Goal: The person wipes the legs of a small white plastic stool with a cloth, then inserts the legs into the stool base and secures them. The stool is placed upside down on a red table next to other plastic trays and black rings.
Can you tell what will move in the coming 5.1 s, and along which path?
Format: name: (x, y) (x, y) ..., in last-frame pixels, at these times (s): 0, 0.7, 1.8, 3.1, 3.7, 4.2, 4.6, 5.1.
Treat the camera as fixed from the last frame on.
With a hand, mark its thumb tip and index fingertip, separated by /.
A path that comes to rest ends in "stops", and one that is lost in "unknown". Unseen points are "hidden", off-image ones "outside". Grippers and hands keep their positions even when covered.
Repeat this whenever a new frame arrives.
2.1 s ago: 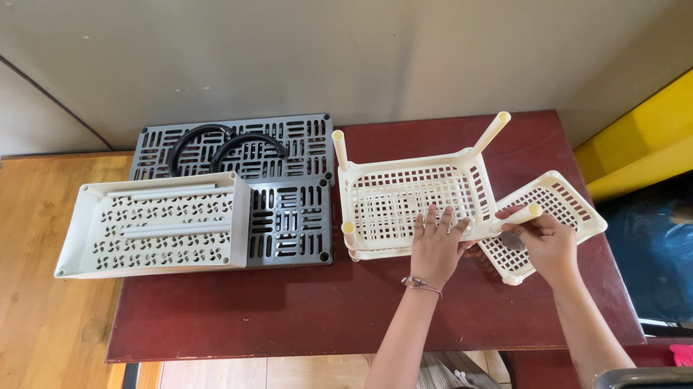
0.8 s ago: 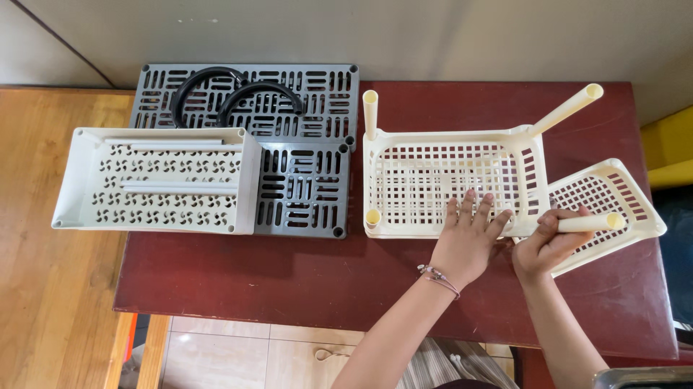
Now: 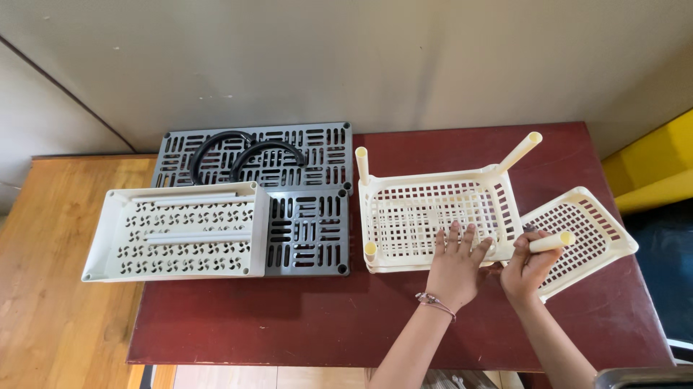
left hand: (487, 271)/(489, 238) (485, 259)/(484, 236) (483, 259)/(482, 232) (482, 261)/(483, 234) (479, 263)/(482, 234) (484, 259)/(483, 234) (481, 258)/(482, 232) (478, 259)/(481, 233)
right hand: (522, 242)/(536, 236) (522, 250)/(517, 242) (515, 250)/(518, 235) (521, 241)/(527, 231) (518, 241)/(523, 235) (525, 239)/(522, 232) (526, 231)/(528, 234) (521, 243)/(512, 233)

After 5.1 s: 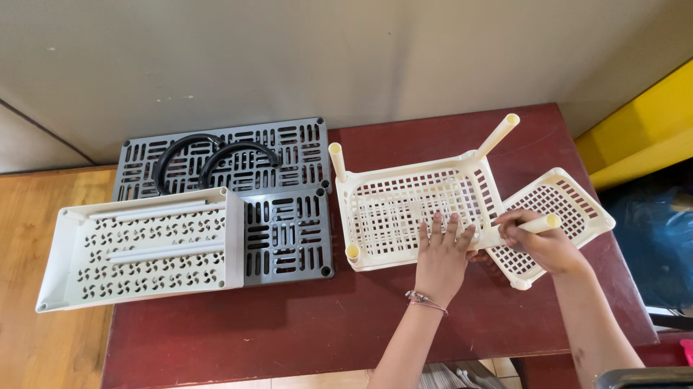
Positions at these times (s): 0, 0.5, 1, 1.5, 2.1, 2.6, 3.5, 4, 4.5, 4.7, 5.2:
cream plastic basket rack with legs: (418, 211) (418, 211) (418, 211) (418, 211) (418, 211) (418, 211) (400, 193) stops
cream plastic tube leg: (534, 226) (533, 228) (530, 230) (531, 231) (530, 232) (525, 231) (502, 199) stops
small cream lattice tray: (549, 226) (549, 226) (549, 226) (549, 226) (549, 226) (549, 226) (540, 230) (523, 279) stops
gray-brown cloth: (514, 239) (514, 239) (514, 239) (514, 239) (514, 239) (514, 239) (514, 239) (486, 259) (509, 254) (499, 254) (533, 249)
left hand: (471, 252)/(472, 225) (471, 252)/(469, 226) (473, 253)/(469, 226) (466, 255)/(468, 227) (467, 257)/(469, 234) (423, 259)/(418, 254) (420, 245)/(420, 227) (466, 294)/(460, 273) (463, 301)/(445, 262) stops
right hand: (512, 231)/(503, 222) (505, 221)/(499, 211) (509, 236)/(508, 231) (507, 228)/(518, 224) (507, 229)/(518, 223) (495, 230)/(501, 215) (482, 270)/(486, 247) (478, 274)/(477, 256) (506, 269)/(508, 245) (498, 266)/(497, 248) (525, 267)/(527, 245)

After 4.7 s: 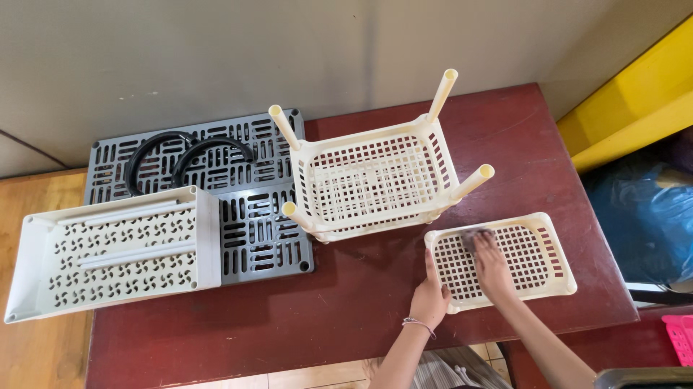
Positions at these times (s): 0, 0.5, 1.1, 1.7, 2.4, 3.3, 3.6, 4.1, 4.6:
small cream lattice tray: (500, 261) (498, 262) (501, 261) (499, 267) (492, 254) stops
gray-brown cloth: (476, 239) (510, 234) (485, 237) (459, 249) (487, 243) (498, 233) (439, 251) (448, 246) (508, 229)
right hand: (479, 250)/(478, 233) (506, 251)/(507, 228) (487, 250)/(486, 230) (462, 267)/(457, 249) (486, 256)/(488, 240) (495, 248)/(498, 228) (445, 273)/(439, 249) (455, 265)/(444, 245) (502, 245)/(500, 224)

